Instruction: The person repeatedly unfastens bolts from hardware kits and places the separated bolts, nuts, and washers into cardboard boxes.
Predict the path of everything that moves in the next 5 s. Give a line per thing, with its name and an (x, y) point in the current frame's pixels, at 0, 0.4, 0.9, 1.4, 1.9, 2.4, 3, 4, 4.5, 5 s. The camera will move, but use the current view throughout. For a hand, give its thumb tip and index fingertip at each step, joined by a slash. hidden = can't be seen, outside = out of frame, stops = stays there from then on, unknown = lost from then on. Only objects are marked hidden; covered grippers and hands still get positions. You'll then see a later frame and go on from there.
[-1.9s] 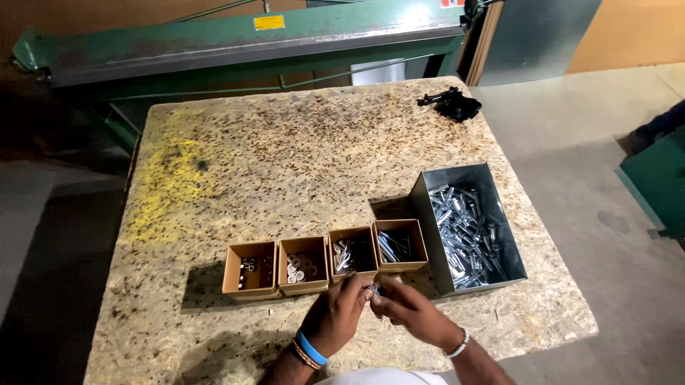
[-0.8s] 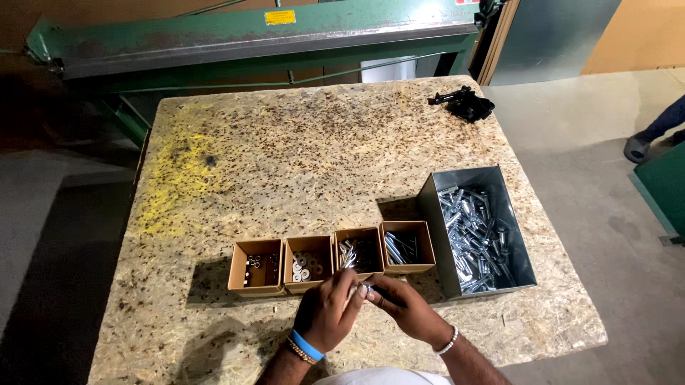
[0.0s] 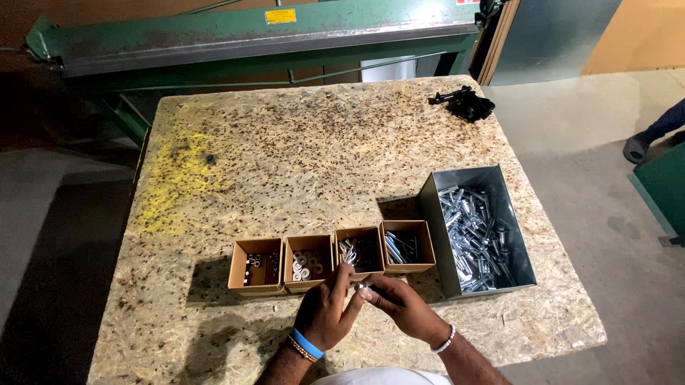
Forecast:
silver metal sleeve: hidden hidden hidden hidden (354, 282) (351, 271) (349, 259) hidden hidden hidden
left hand: (367, 291)/(354, 286) (361, 284)/(350, 297) (354, 288)/(354, 284) (275, 263)/(262, 256) (354, 279)/(350, 277) (369, 286)/(358, 284) (348, 269)/(350, 254) (367, 309)/(367, 301) (367, 305)/(367, 294) (365, 288)/(368, 285)
right hand: (364, 294)/(365, 301) (358, 298)/(347, 293) (355, 296)/(354, 303) (355, 293)/(358, 299) (356, 298)/(356, 294) (364, 294)/(361, 298) (417, 268)/(413, 254) (450, 248)/(461, 253) (481, 268)/(481, 280) (385, 291)/(378, 290)

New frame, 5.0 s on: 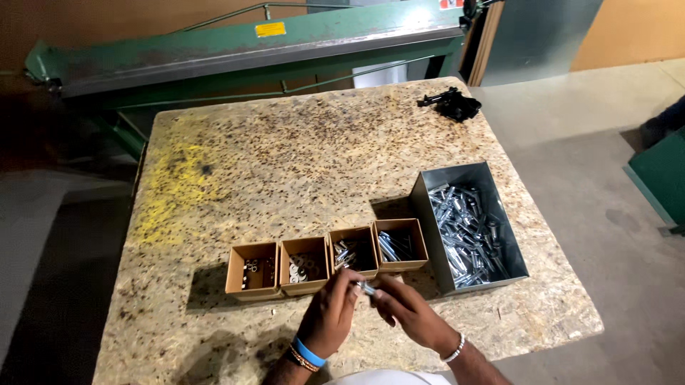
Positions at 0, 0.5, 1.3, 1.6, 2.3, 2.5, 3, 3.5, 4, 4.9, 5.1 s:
silver anchor bolt: (367, 289) (358, 294) (357, 292) (355, 291) (354, 295) (351, 298) (348, 296) (346, 290) (354, 281) (369, 292) (366, 285)
silver metal sleeve: hidden hidden hidden hidden hidden hidden hidden hidden (353, 280) (367, 291) (365, 285)
left hand: (355, 286)/(359, 284) (353, 296)/(351, 290) (352, 301)/(356, 287) (355, 293)/(346, 285) (348, 292)/(349, 282) (347, 283)/(345, 295) (341, 287)/(341, 291) (279, 269)/(260, 254) (326, 268)/(325, 263) (365, 285)/(362, 285) (362, 283)/(361, 280)
right hand: (377, 290)/(371, 289) (357, 298)/(364, 307) (357, 297)/(360, 303) (354, 297)/(363, 305) (350, 300)/(345, 302) (345, 302)/(339, 301) (342, 301)/(343, 304) (345, 294)/(349, 303) (358, 290)/(357, 297) (368, 295)/(368, 300) (369, 296)/(364, 296)

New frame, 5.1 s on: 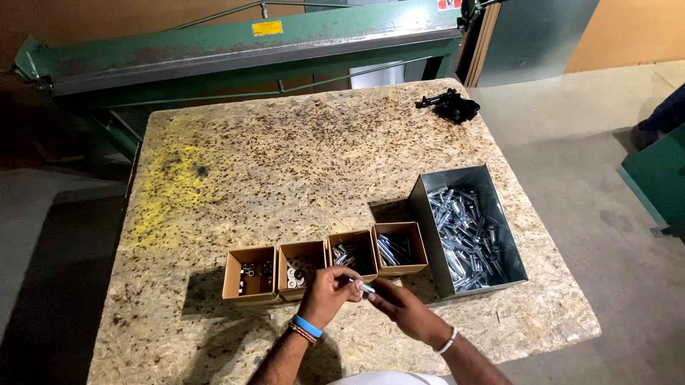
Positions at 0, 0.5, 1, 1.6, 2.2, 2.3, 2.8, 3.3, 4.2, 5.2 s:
silver anchor bolt: (367, 288) (369, 301) (372, 301) (396, 245) hidden hidden hidden hidden hidden hidden
silver anchor bolt: hidden hidden hidden hidden hidden hidden (470, 258) (387, 299) (359, 318) (354, 305)
silver metal sleeve: (366, 288) (362, 301) (357, 306) (354, 262) hidden hidden hidden hidden hidden hidden
left hand: (363, 285)/(362, 282) (354, 298)/(369, 292) (352, 306)/(361, 301) (343, 266)/(351, 257) (333, 293)/(339, 284) (337, 299)/(344, 290) (353, 312)/(358, 303) (363, 316)/(368, 304) (351, 320)/(347, 328) (349, 297)/(342, 315)
right hand: (370, 299)/(365, 299) (372, 303)/(368, 307) (367, 306)/(361, 304) (409, 253)/(403, 244) (473, 262)/(469, 260) (460, 266)/(461, 265) (473, 265)/(469, 273) (390, 297)/(386, 298) (360, 320)/(358, 327) (356, 306)/(353, 309)

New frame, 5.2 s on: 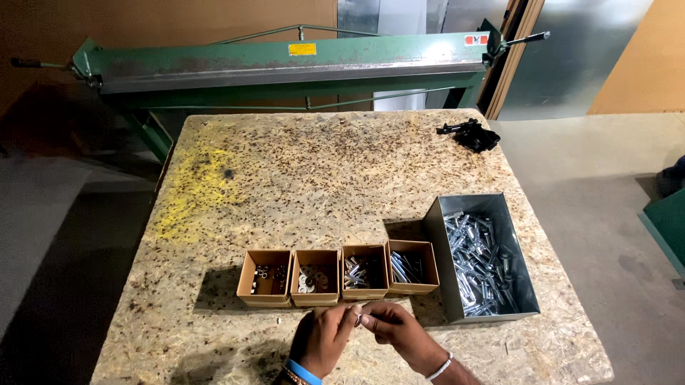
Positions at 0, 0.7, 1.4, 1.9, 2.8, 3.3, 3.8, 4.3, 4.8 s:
silver anchor bolt: (360, 318) (353, 307) (352, 304) (354, 307) (367, 308) (377, 314) (410, 267) hidden hidden
silver metal sleeve: hidden hidden hidden hidden (365, 306) (368, 315) (359, 275) hidden hidden
left hand: (356, 309)/(347, 326) (352, 302)/(344, 301) (276, 272)/(269, 277) (350, 305)/(348, 297) (358, 300)/(367, 299) (365, 321)/(364, 311) (350, 286)/(358, 263) (348, 306)/(357, 289) (354, 313)/(358, 308)
right hand: (361, 319)/(358, 321) (354, 312)/(353, 320) (356, 302)/(359, 312) (357, 306)/(351, 310) (376, 310)/(376, 325) (376, 320)/(372, 323) (414, 271)/(414, 266) (461, 289)/(469, 293) (469, 290)/(472, 287)

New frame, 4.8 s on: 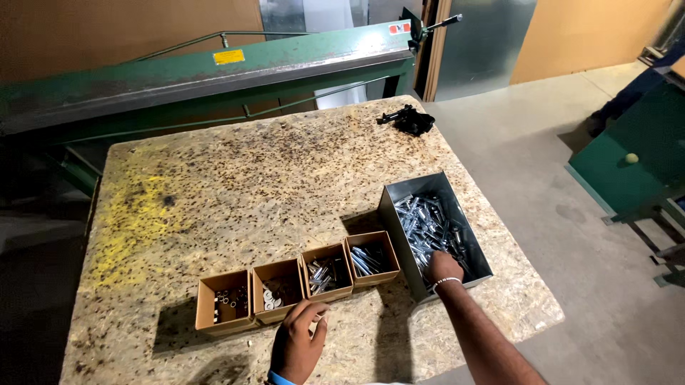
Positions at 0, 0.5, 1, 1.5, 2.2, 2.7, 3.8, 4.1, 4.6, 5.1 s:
silver anchor bolt: hidden hidden (359, 301) (338, 314) (322, 304) (324, 295) (317, 304) (320, 300) (340, 304) (354, 313)
left hand: (324, 317)/(327, 311) (325, 322)/(331, 311) (349, 312)/(350, 306) (347, 319)/(331, 331) (315, 309)/(317, 299) (323, 295)/(313, 302) (285, 289)/(291, 298) (250, 297)/(236, 283) (297, 289)/(294, 284) (347, 305)/(355, 303)
right hand: (432, 268)/(434, 263) (432, 265)/(438, 275) (367, 307)/(360, 311) (338, 327)/(345, 334) (321, 313)/(318, 319) (322, 310)/(308, 306) (318, 312)/(316, 316) (323, 303)/(323, 315) (346, 307)/(336, 305) (360, 314)/(346, 305)

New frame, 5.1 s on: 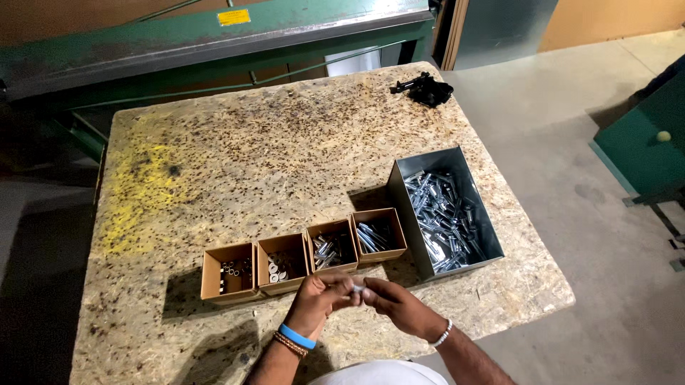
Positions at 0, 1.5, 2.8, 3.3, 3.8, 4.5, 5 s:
silver anchor bolt: hidden hidden (393, 275) (362, 283) (359, 278) stops
left hand: (352, 281)/(360, 280) (330, 267)/(335, 265) (372, 275)/(379, 251) (355, 275)/(344, 293) (351, 276)/(349, 274) (346, 281)/(354, 268) (352, 277)/(349, 274)
right hand: (365, 291)/(351, 280) (447, 237)/(447, 237) (409, 283)/(398, 281) (364, 287)/(367, 296) (362, 281)/(360, 288) (358, 282)/(353, 288) (354, 284)/(351, 291)

